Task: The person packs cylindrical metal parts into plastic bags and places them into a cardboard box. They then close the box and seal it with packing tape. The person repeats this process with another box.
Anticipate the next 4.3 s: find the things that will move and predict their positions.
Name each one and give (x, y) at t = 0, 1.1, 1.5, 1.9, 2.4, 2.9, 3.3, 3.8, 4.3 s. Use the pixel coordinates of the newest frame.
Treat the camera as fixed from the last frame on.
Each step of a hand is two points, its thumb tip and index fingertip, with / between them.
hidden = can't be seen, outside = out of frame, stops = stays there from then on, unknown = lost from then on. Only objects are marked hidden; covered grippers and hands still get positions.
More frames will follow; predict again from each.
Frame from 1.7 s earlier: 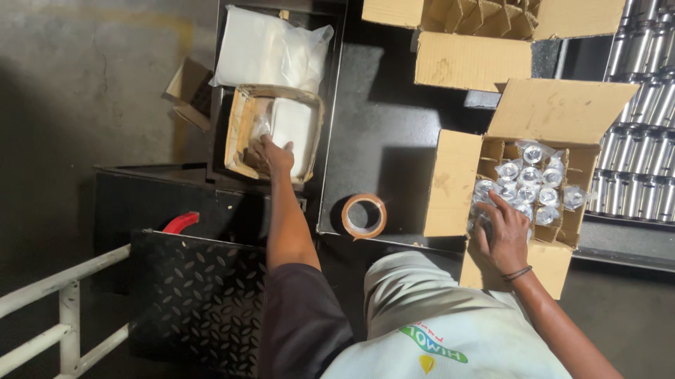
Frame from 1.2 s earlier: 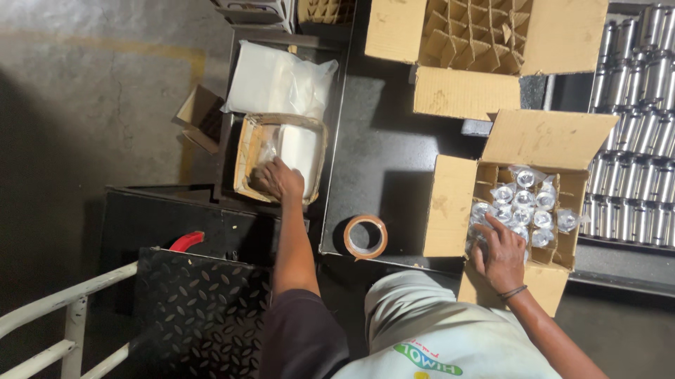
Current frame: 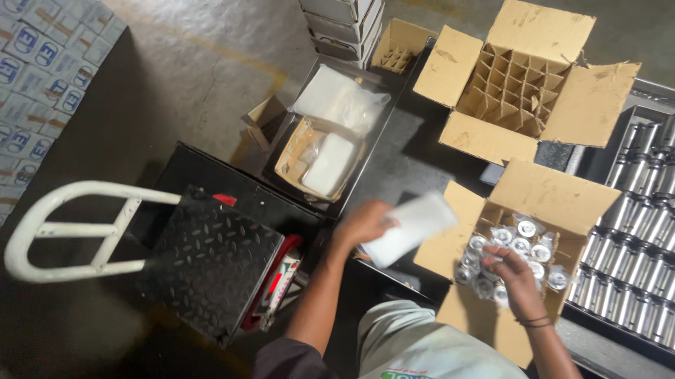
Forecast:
stack of white plastic bags: (409, 227) (527, 321) (524, 321) (531, 286) (530, 278) (548, 264) (498, 285) (527, 305) (502, 275)
clear plastic bag: hidden hidden hidden hidden hidden hidden (579, 305) (580, 336) (552, 290)
left hand: (396, 225)/(394, 219) (499, 327)/(504, 283) (488, 318)/(505, 299) (501, 274)/(512, 256) (594, 283)/(588, 296) (565, 271)/(574, 272) (512, 275)/(521, 271) (566, 310)/(563, 299) (526, 282)/(505, 279)
right hand: (491, 261)/(486, 249) (556, 323)/(547, 295) (547, 324)/(534, 307) (554, 301)/(546, 290) (520, 299)/(518, 293) (538, 280)/(529, 288) (586, 291)/(574, 294) (578, 316)/(581, 283) (641, 241)/(666, 189)

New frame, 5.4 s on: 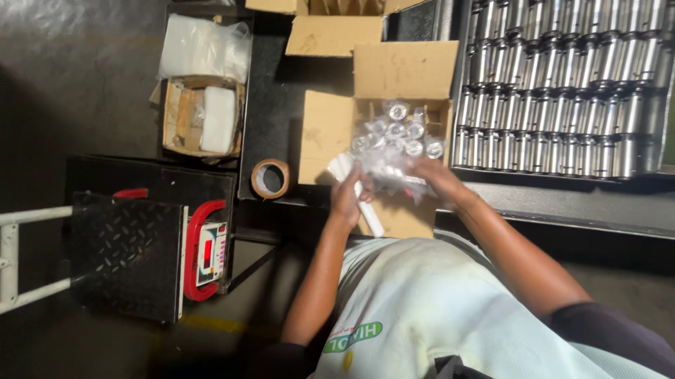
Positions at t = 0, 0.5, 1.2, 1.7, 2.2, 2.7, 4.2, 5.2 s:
stack of white plastic bags: (355, 195) (352, 211) (407, 160) (374, 166) (395, 161) (401, 201) (362, 184) (372, 163)
clear plastic bag: (390, 171) (365, 125) stops
steel cylindrical part: (399, 174) (365, 125) (361, 128) stops
clear plastic bag: hidden hidden (423, 183) (418, 153) (423, 143) (413, 185) (361, 109) (361, 109)
steel cylindrical part: hidden hidden hidden (503, 82) (438, 164) hidden (361, 109) (361, 109)
clear plastic bag: hidden hidden hidden hidden hidden hidden (406, 178) (394, 150)
left hand: (358, 163)/(364, 176) (351, 194)/(359, 190) (432, 163)/(427, 166) (394, 161)/(383, 167) (415, 162)/(413, 152) (409, 180)/(416, 172) (386, 162)/(384, 161) (388, 157)/(377, 156)
right hand: (409, 164)/(397, 159) (363, 131)/(363, 115) (421, 183)/(422, 154) (486, 72)/(504, 82) (461, 173)/(449, 171) (412, 179)/(391, 171) (406, 160)/(415, 159) (476, 115)/(469, 136)

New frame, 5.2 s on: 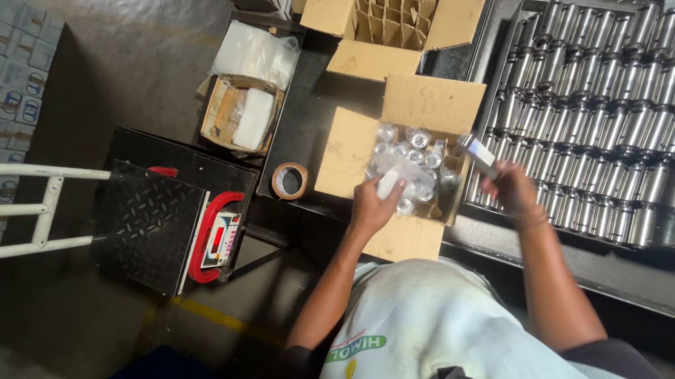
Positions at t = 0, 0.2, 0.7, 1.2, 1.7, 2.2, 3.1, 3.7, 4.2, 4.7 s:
stack of white plastic bags: (387, 184) (407, 194) (354, 225) (348, 227) (388, 217) (403, 187) (419, 200) (379, 220) (408, 216) (411, 186)
clear plastic bag: (409, 175) (386, 175) (411, 167) (411, 131) (403, 136) stops
steel cylindrical part: (480, 156) (417, 190) (412, 169) (411, 131) (403, 136) stops
clear plastic bag: hidden hidden hidden hidden hidden (430, 187) (401, 178) (439, 144) stops
steel cylindrical part: hidden hidden hidden hidden hidden hidden (409, 180) (439, 144) stops
left hand: (403, 181)/(393, 178) (418, 195)/(417, 185) (358, 193)/(360, 203) (354, 198)/(354, 201) (383, 190)/(388, 182) (415, 197)/(412, 190) (422, 202)/(426, 199) (394, 196)/(397, 193) (405, 186)/(411, 179) (420, 197)/(417, 193)
right hand: (496, 157)/(486, 176) (423, 203)/(431, 181) (411, 181)/(418, 160) (405, 134)/(408, 125) (398, 191)/(399, 187) (433, 199)/(438, 168) (425, 195)/(422, 171) (426, 138)/(444, 130) (418, 193)/(422, 189) (438, 199)/(455, 168)

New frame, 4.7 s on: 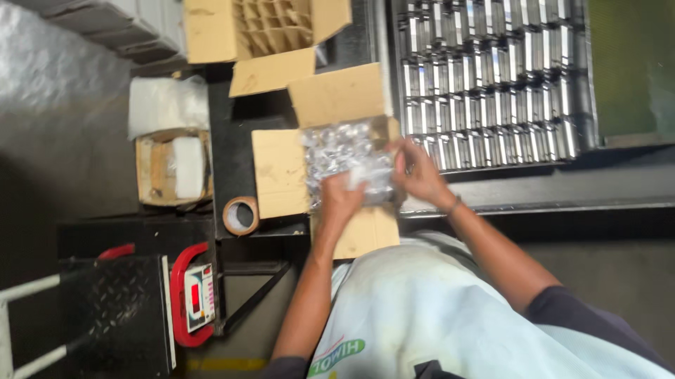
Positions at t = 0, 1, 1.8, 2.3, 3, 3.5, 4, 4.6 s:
stack of white plastic bags: (356, 178) (345, 209) (351, 214) (365, 199) (354, 176) (360, 171) (350, 208) (342, 223)
clear plastic bag: (380, 174) (372, 195) (378, 194) hidden hidden hidden (371, 196) (371, 196)
clear plastic bag: hidden hidden hidden (387, 173) (365, 179) (372, 161) (396, 221) (399, 189)
steel cylindrical part: hidden hidden hidden hidden hidden (432, 139) (397, 218) (399, 189)
left hand: (369, 185)/(364, 181) (344, 174)/(350, 180) (352, 199)/(362, 189) (365, 173)/(372, 171) (363, 176)/(355, 182) (370, 165)/(365, 169) (363, 186)/(364, 189) (350, 194)/(352, 193)
right hand: (384, 181)/(390, 146) (381, 190)/(371, 181) (372, 193)/(381, 180) (394, 159)/(393, 164) (471, 86)/(508, 65) (445, 127)/(443, 144) (395, 217)/(382, 207) (411, 191)/(416, 182)

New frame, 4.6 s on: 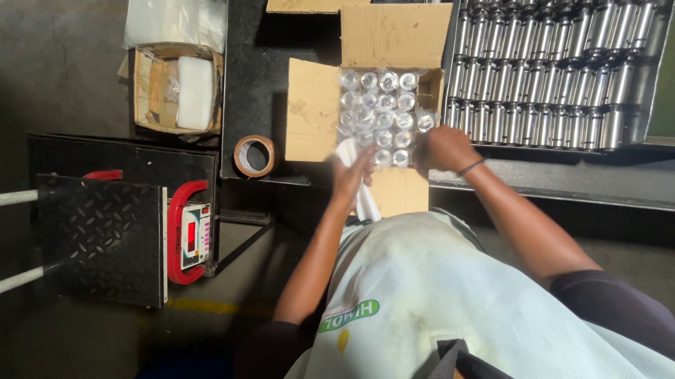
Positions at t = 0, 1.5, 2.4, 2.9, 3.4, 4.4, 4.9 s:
stack of white plastic bags: (358, 181) (402, 128) (384, 157) (366, 168) (350, 166) (353, 131) (361, 142)
clear plastic bag: hidden (432, 131) (425, 158) (426, 122) hidden hidden hidden
steel cylindrical part: hidden (581, 49) (428, 161) (426, 122) hidden hidden hidden
clear plastic bag: hidden hidden hidden hidden hidden (395, 136) (406, 146)
left hand: (372, 152)/(372, 152) (416, 127)/(404, 135) (395, 121)/(399, 129) (374, 136)/(376, 141) (360, 145)/(359, 134) (369, 134)/(359, 128) (379, 141)/(374, 148)
right hand: (431, 160)/(437, 152) (564, 43)/(612, 30) (435, 143)/(425, 140) (418, 132)/(424, 124) (390, 141)/(400, 125) (454, 94)/(489, 57) (579, 41)/(594, 48)

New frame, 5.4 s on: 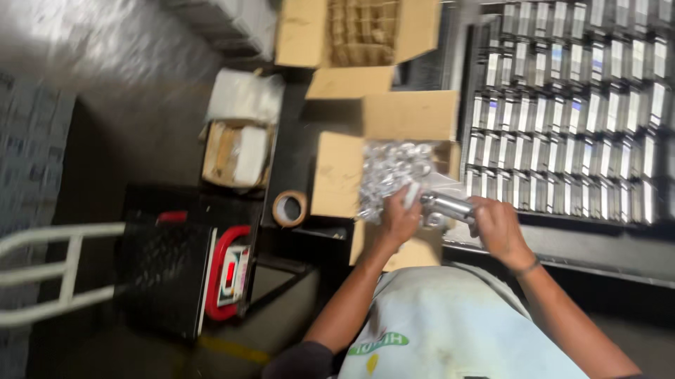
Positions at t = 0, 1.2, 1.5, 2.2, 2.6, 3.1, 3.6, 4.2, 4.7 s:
stack of white plastic bags: (410, 197) (395, 218) (355, 231) (383, 229) (403, 216) (430, 196) (411, 195) (419, 194) (413, 220)
clear plastic bag: (438, 192) (416, 205) (417, 258) (451, 163) (440, 169) stops
steel cylindrical part: (450, 207) (420, 203) (422, 258) (451, 163) (440, 169) stops
clear plastic bag: hidden hidden hidden hidden hidden (446, 197) (409, 184) (410, 183) (434, 209)
steel cylindrical part: hidden hidden hidden hidden hidden hidden hidden (536, 142) (436, 206)
left hand: (421, 194)/(420, 187) (404, 193)/(411, 188) (364, 206)/(369, 204) (390, 204)/(391, 201) (398, 197)/(408, 190) (441, 194)/(438, 196) (424, 195)/(412, 203) (432, 194)/(418, 207) (429, 190)/(437, 195)
right hand: (476, 210)/(462, 216) (433, 198)/(421, 200) (441, 261)/(433, 245) (455, 173)/(456, 160) (407, 208)/(412, 197) (446, 203)/(448, 170) (583, 118)/(628, 110) (563, 135)/(550, 147) (444, 202)/(440, 191)

